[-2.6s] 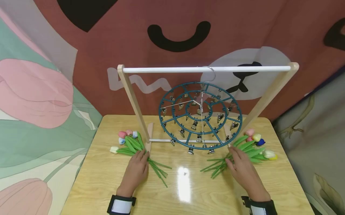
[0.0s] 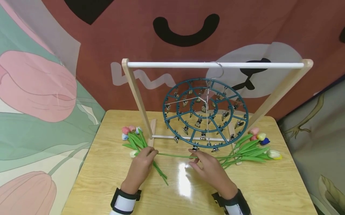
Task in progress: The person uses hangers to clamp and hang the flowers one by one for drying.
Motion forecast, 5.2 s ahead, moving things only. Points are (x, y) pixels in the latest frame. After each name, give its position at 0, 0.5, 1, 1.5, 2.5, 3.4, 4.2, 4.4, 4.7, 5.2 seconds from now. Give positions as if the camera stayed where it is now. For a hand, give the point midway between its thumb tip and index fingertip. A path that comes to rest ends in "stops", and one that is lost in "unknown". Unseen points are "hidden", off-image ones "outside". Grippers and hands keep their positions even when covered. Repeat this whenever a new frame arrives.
white tulip: (155, 154) (161, 152) (156, 147) (159, 145) (163, 140) (165, 140) (167, 139) (170, 138) (173, 138) (173, 138)
left hand: (156, 155) (167, 156) (162, 148) (171, 148) (176, 146) (176, 145) (177, 143) (176, 144) (175, 144) (160, 153)
right hand: (190, 159) (182, 162) (178, 161) (179, 152) (176, 139) (175, 142) (177, 143) (181, 147) (190, 152) (204, 149)

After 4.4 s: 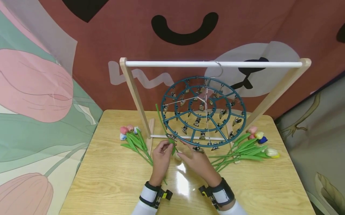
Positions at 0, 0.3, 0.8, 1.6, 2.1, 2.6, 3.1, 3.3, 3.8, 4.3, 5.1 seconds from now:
deep pink tulip: (139, 146) (139, 146) (139, 146) (140, 148) (153, 148) (166, 152) (175, 154) (177, 153) (176, 153) (179, 151) (181, 150)
left hand: (175, 143) (174, 144) (159, 153) (154, 161) (164, 157) (170, 156) (176, 153) (178, 152) (176, 150) (190, 155) (189, 154)
right hand: (180, 146) (189, 151) (202, 148) (210, 155) (209, 160) (202, 165) (195, 169) (193, 170) (197, 166) (197, 165) (192, 147)

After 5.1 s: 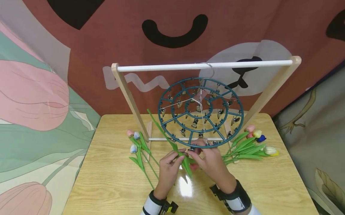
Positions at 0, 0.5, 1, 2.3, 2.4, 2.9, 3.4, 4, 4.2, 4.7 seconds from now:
light blue tulip: (144, 171) (144, 171) (144, 171) (144, 171) (144, 171) (144, 171) (144, 171) (143, 171) (145, 170) (156, 167)
left hand: (187, 155) (186, 152) (187, 150) (187, 151) (187, 151) (174, 164) (152, 175) (153, 179) (155, 178) (162, 168)
right hand: (190, 149) (193, 147) (191, 149) (192, 153) (194, 154) (208, 158) (219, 155) (215, 164) (213, 168) (199, 178)

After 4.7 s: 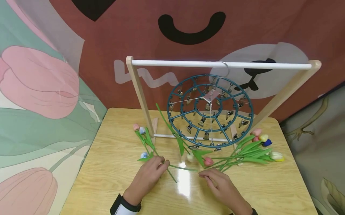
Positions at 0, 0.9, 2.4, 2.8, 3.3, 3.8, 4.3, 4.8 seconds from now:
light blue tulip: (163, 163) (172, 157) (194, 155) (197, 153) (198, 151) stops
left hand: (167, 164) (174, 158) (203, 162) (205, 158) (205, 157) stops
right hand: (204, 177) (191, 170) (218, 148) (215, 151) (213, 153) (211, 153) stops

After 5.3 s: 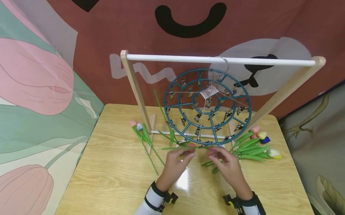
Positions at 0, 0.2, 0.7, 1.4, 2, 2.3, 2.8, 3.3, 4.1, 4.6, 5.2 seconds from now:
light blue tulip: (152, 146) (152, 146) (152, 146) (154, 148) (179, 159) (186, 162) (183, 156) (186, 155) (192, 155) (195, 155) (200, 154)
left hand: (196, 153) (190, 156) (164, 155) (164, 158) (185, 159) (189, 160) (188, 158) (187, 154) (200, 159) (203, 162) (207, 160)
right hand: (211, 154) (213, 155) (225, 159) (217, 167) (199, 169) (194, 169) (193, 169) (203, 169) (221, 157) (230, 139) (226, 151)

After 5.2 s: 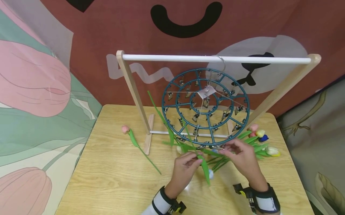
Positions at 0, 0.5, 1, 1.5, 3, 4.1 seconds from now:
light blue tulip: (197, 153) (201, 152) (201, 150) (201, 150) (206, 145) (206, 145)
pale pink tulip: (139, 147) (139, 147) (139, 147) (139, 147) (139, 147) (158, 159)
left hand: (205, 159) (207, 157) (206, 157) (207, 156) (154, 164) (172, 165)
right hand: (223, 150) (217, 152) (214, 152) (213, 152) (240, 146) (211, 168)

